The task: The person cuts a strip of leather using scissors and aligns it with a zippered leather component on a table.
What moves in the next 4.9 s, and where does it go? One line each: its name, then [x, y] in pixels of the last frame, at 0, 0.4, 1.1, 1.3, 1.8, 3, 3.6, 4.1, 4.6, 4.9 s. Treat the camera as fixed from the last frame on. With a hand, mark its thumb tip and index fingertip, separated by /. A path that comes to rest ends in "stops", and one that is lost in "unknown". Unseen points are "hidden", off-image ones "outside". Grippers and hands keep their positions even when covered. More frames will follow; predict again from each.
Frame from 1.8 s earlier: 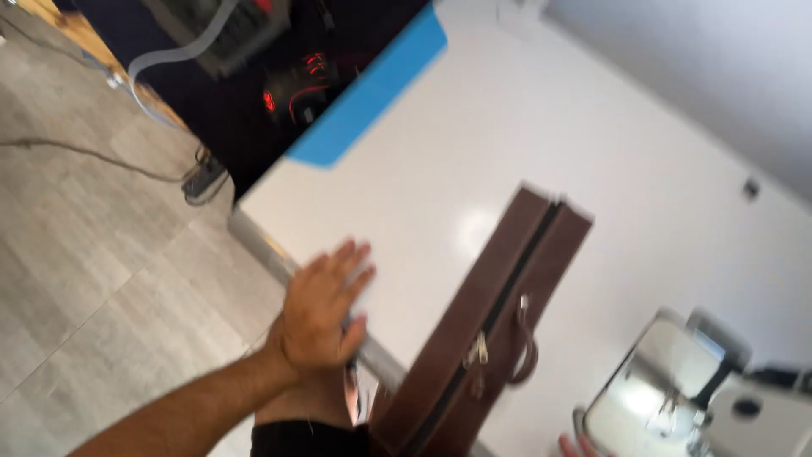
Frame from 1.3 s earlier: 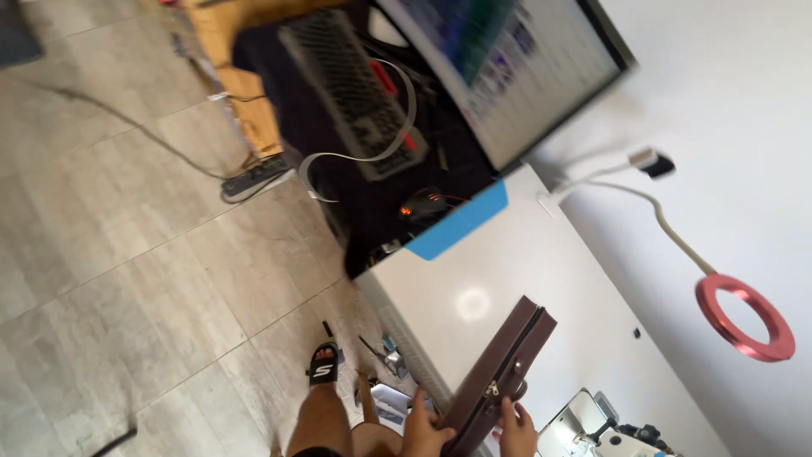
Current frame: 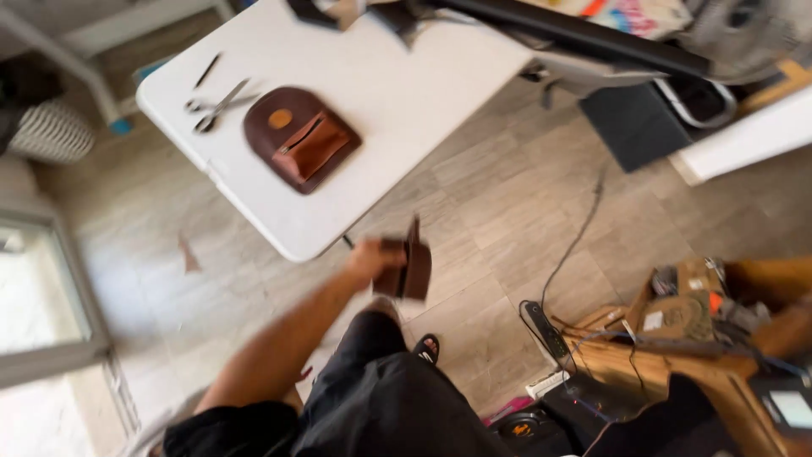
zippered brown leather panel: [406, 264] [310, 100] [302, 130] stops
left hand: [415, 260]/[404, 249] [319, 118]/[310, 115] [287, 302]/[285, 305] [279, 346]/[282, 351] [168, 342]/[168, 341] outside outside outside outside outside

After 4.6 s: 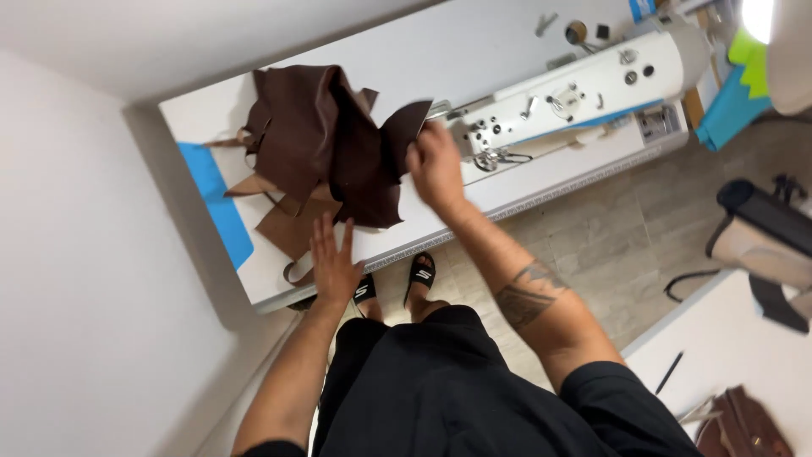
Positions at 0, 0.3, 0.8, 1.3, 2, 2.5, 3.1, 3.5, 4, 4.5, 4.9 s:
wide brown leather strip: [400, 137] [388, 108] [489, 184] [533, 335] [639, 386] [687, 348] [680, 334] [671, 337] [694, 340] stops
left hand: [361, 261]/[349, 219] [397, 227]/[382, 185] [402, 247]/[364, 196] [436, 339]/[444, 321] [674, 370]/[661, 361] [729, 323]/[716, 313] [717, 298]/[707, 289] [716, 303]/[730, 302] [711, 382]/[742, 380] [715, 384]/[741, 388] [719, 375]/[743, 387]
right hand: [410, 146]/[420, 153] [415, 93]/[439, 102] [584, 220]/[557, 201] [685, 399]/[671, 411] outside [729, 428]/[727, 427] [722, 406]/[723, 410] [690, 405]/[707, 420] [668, 430]/[685, 435] stops

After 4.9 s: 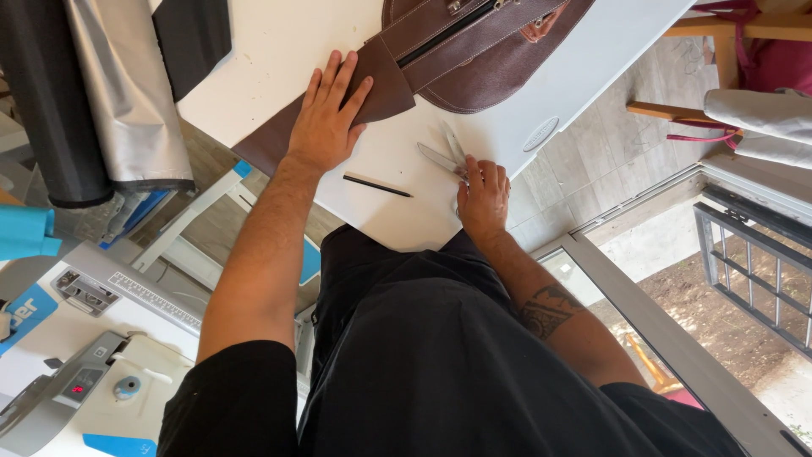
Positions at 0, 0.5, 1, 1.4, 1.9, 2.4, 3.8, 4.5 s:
wide brown leather strip: [324, 112] [321, 108] [320, 110] [307, 117] [309, 113] [329, 111] [300, 30] outside
left hand: [362, 123]/[371, 76] [363, 125]/[368, 72] [367, 124]/[370, 72] [374, 86]/[366, 82] [372, 82]/[350, 41] [340, 86]/[320, 78] outside [305, 163]/[304, 125]
right hand: [467, 184]/[469, 158] [467, 184]/[469, 158] [467, 184]/[469, 158] [469, 184]/[469, 157] [463, 198]/[485, 168] [467, 187]/[483, 163] [355, 204]/[359, 197] [494, 55]/[514, 61]

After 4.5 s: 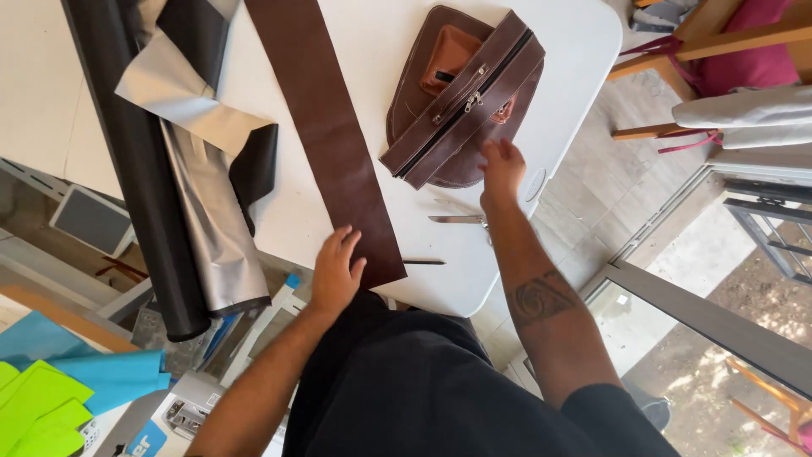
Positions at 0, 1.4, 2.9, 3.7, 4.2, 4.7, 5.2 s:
zippered brown leather panel: [463, 102] [333, 180] [317, 95] [319, 95] [326, 111] stops
wide brown leather strip: [325, 121] [354, 227] [354, 227] [354, 227] [363, 229] [373, 240] [366, 244]
left hand: [364, 260]/[359, 231] [311, 118]/[303, 110] [268, 44]/[260, 39] [268, 42]/[261, 38] [283, 43]/[275, 24] [363, 187]/[369, 158] [342, 251]/[351, 241]
right hand: [487, 143]/[503, 142] [363, 246]/[366, 237] [367, 176]/[368, 173] [368, 172]/[370, 169] [386, 209]/[384, 208] [377, 268]/[378, 266] [376, 263]/[378, 249]

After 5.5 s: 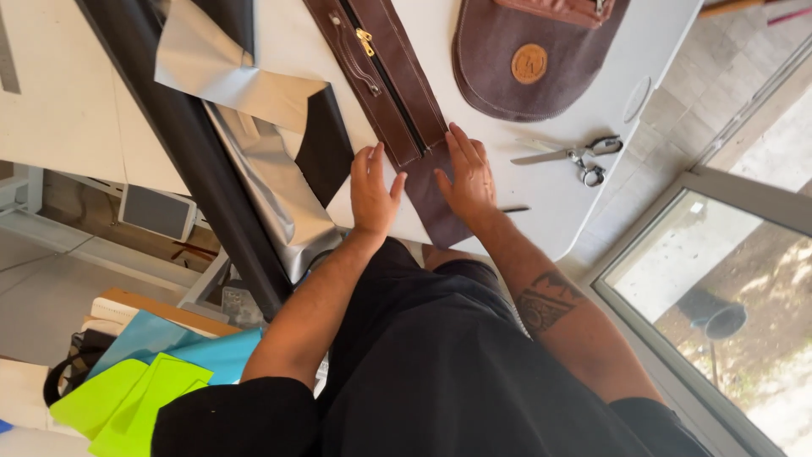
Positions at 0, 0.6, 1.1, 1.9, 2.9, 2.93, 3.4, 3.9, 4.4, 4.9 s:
left hand: [403, 173]/[382, 144] [406, 174]/[388, 145] [403, 171]/[387, 147] [402, 169]/[390, 150] [400, 168]/[391, 149] [397, 168]/[389, 150] [385, 176]/[387, 165] [395, 195]/[401, 181] [398, 213]/[403, 199] [502, 218]/[503, 216]
right hand: [439, 173]/[448, 135] [436, 172]/[441, 134] [437, 172]/[440, 138] [437, 173]/[437, 138] [438, 174]/[444, 138] [441, 175]/[445, 141] [445, 187]/[447, 158] [526, 206]/[530, 185] [591, 172]/[589, 145] [598, 179]/[590, 153]

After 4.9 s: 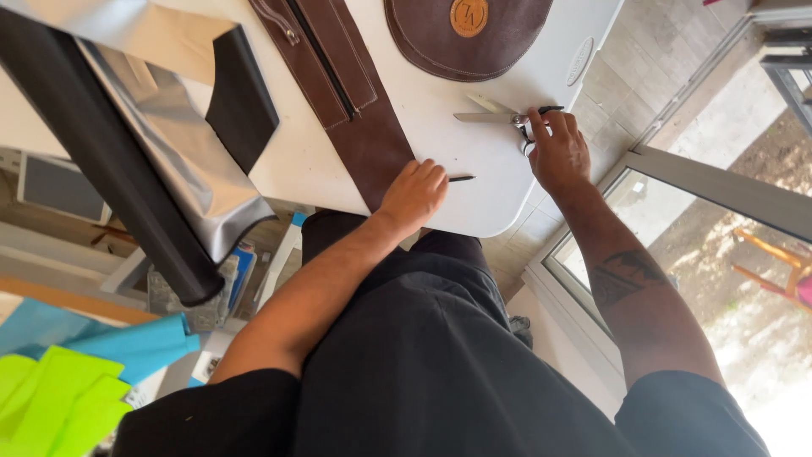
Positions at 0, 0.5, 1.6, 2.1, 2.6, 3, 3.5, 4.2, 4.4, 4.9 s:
wide brown leather strip: [372, 152] [372, 152] [372, 152] [372, 152] [380, 162] stops
large metal scissors: [515, 119] [534, 123] [474, 252] [455, 249] [447, 240] [434, 227] [431, 216] stops
black pen: [459, 179] [502, 197] [308, 125] [308, 125] hidden hidden hidden hidden hidden hidden
left hand: [442, 185]/[443, 183] [528, 200]/[523, 203] [382, 230]/[369, 233] [395, 220]/[372, 220] [416, 210]/[403, 215] [424, 202]/[416, 209] stops
right hand: [539, 144]/[531, 115] [542, 147]/[544, 123] [470, 291]/[481, 263] [458, 278]/[459, 265] [450, 272]/[456, 269] [432, 252]/[441, 252] [436, 246]/[442, 242] stops

